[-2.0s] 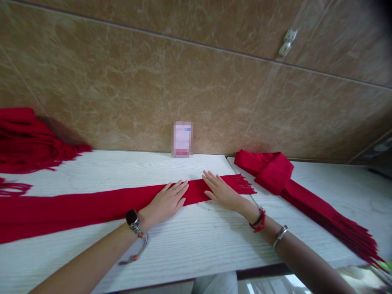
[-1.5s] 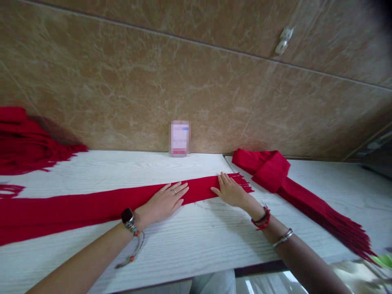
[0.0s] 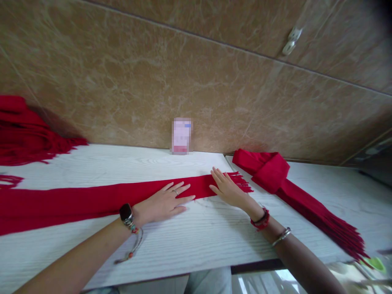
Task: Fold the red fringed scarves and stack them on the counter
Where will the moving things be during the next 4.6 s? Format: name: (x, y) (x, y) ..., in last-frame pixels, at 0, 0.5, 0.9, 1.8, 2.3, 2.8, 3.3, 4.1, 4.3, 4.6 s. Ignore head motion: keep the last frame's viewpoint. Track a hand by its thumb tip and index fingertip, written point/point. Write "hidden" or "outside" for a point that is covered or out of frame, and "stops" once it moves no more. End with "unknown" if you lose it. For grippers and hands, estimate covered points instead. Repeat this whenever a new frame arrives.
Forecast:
red fringed scarf: (98, 201) (97, 201) (100, 201) (98, 201) (100, 201) (96, 201) (90, 202) (86, 202) stops
left hand: (186, 209)/(195, 198) (186, 210)/(195, 198) (182, 200)/(187, 187) (180, 198)/(184, 185) (182, 199)/(185, 184) (181, 198)/(183, 184) (179, 196)/(180, 182) (171, 195)/(170, 181) stops
right hand: (210, 187)/(209, 173) (216, 187)/(212, 180) (208, 186)/(202, 174) (208, 191)/(202, 178) (213, 183)/(207, 171) (220, 178)/(217, 169) (194, 195)/(188, 180) (194, 185)/(194, 180) (201, 181)/(201, 177) (181, 188)/(178, 185)

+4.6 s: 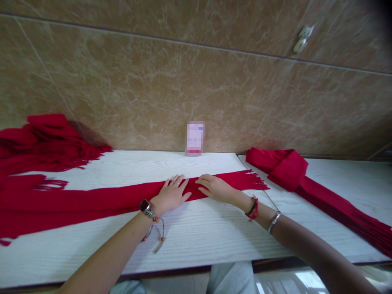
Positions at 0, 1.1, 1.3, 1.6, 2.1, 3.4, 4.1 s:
left hand: (191, 193)/(188, 181) (175, 199)/(175, 184) unknown
right hand: (200, 187)/(196, 184) (198, 201)/(185, 193) (197, 201)/(185, 192) (197, 203)/(185, 198) (202, 196)/(188, 195) (200, 204)/(188, 201) (192, 193)/(189, 178)

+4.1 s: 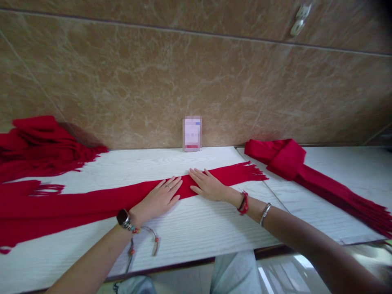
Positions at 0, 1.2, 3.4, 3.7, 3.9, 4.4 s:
red fringed scarf: (113, 201) (127, 197) (133, 196) stops
left hand: (179, 196)/(183, 182) (219, 183)/(223, 176) (225, 182)/(229, 174) stops
right hand: (191, 188)/(188, 174) (236, 167)/(229, 165) unknown

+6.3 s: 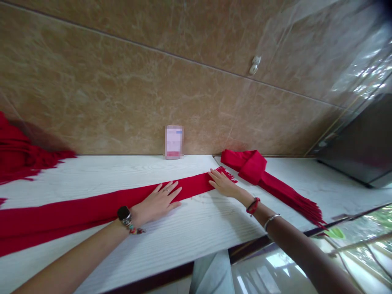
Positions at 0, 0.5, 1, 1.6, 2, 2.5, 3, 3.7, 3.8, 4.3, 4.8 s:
red fringed scarf: (91, 212) (78, 216) (78, 211) (64, 209) (79, 209) (64, 215) (60, 218) (64, 219) (60, 219) (56, 219) (60, 215)
left hand: (180, 202)/(182, 189) (165, 203)/(166, 188) (152, 196)/(154, 184) (138, 199)/(142, 185) (88, 213)/(100, 195) (14, 223)/(41, 211) unknown
right hand: (209, 182)/(205, 174) (176, 190)/(171, 180) (183, 186)/(178, 177) (163, 195)/(155, 185) (162, 202)/(152, 195) (134, 209)/(119, 208) (139, 208)/(123, 211) (138, 213)/(121, 215) (137, 215)/(120, 214) (133, 209)/(122, 202) (164, 195)/(159, 184)

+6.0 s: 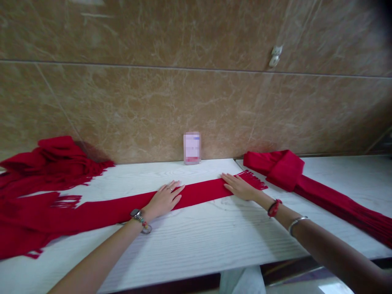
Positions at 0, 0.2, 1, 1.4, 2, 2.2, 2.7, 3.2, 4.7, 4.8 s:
left hand: (179, 197)/(184, 188) (180, 196)/(184, 188) (180, 196)/(183, 188) (199, 183)/(198, 183) (210, 181)/(210, 181) (212, 181)/(210, 183) (210, 178)/(212, 178) (209, 151)/(210, 147) (206, 174)/(206, 173) (209, 172)/(207, 173)
right hand: (227, 187)/(220, 180) (242, 182)/(235, 178) (210, 201)/(201, 192) (223, 198)/(216, 196) (221, 196)/(212, 193) (222, 196)/(213, 195) (219, 193)/(215, 191) (223, 165)/(212, 157) (233, 157)/(230, 155) (238, 158)/(236, 157)

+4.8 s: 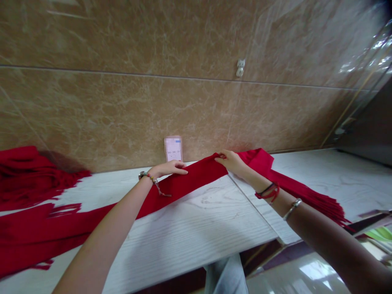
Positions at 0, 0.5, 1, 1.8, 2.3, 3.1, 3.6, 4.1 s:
red fringed scarf: (98, 220) (116, 214) (121, 209) (118, 214) (117, 214) (115, 215) (100, 220) (106, 225)
left hand: (188, 175)/(187, 176) (203, 179)/(199, 179) (198, 186)/(200, 184) (207, 195)/(206, 183) (195, 197)/(202, 189) (196, 197)/(197, 185) (161, 193)/(159, 180) (48, 220)/(46, 210)
right hand: (215, 159)/(214, 158) (223, 172)/(224, 173) (227, 156)/(226, 155) (226, 172)/(225, 171) (227, 173)/(225, 170) (211, 186)/(205, 182) (184, 187)/(178, 177) (151, 212)/(143, 205)

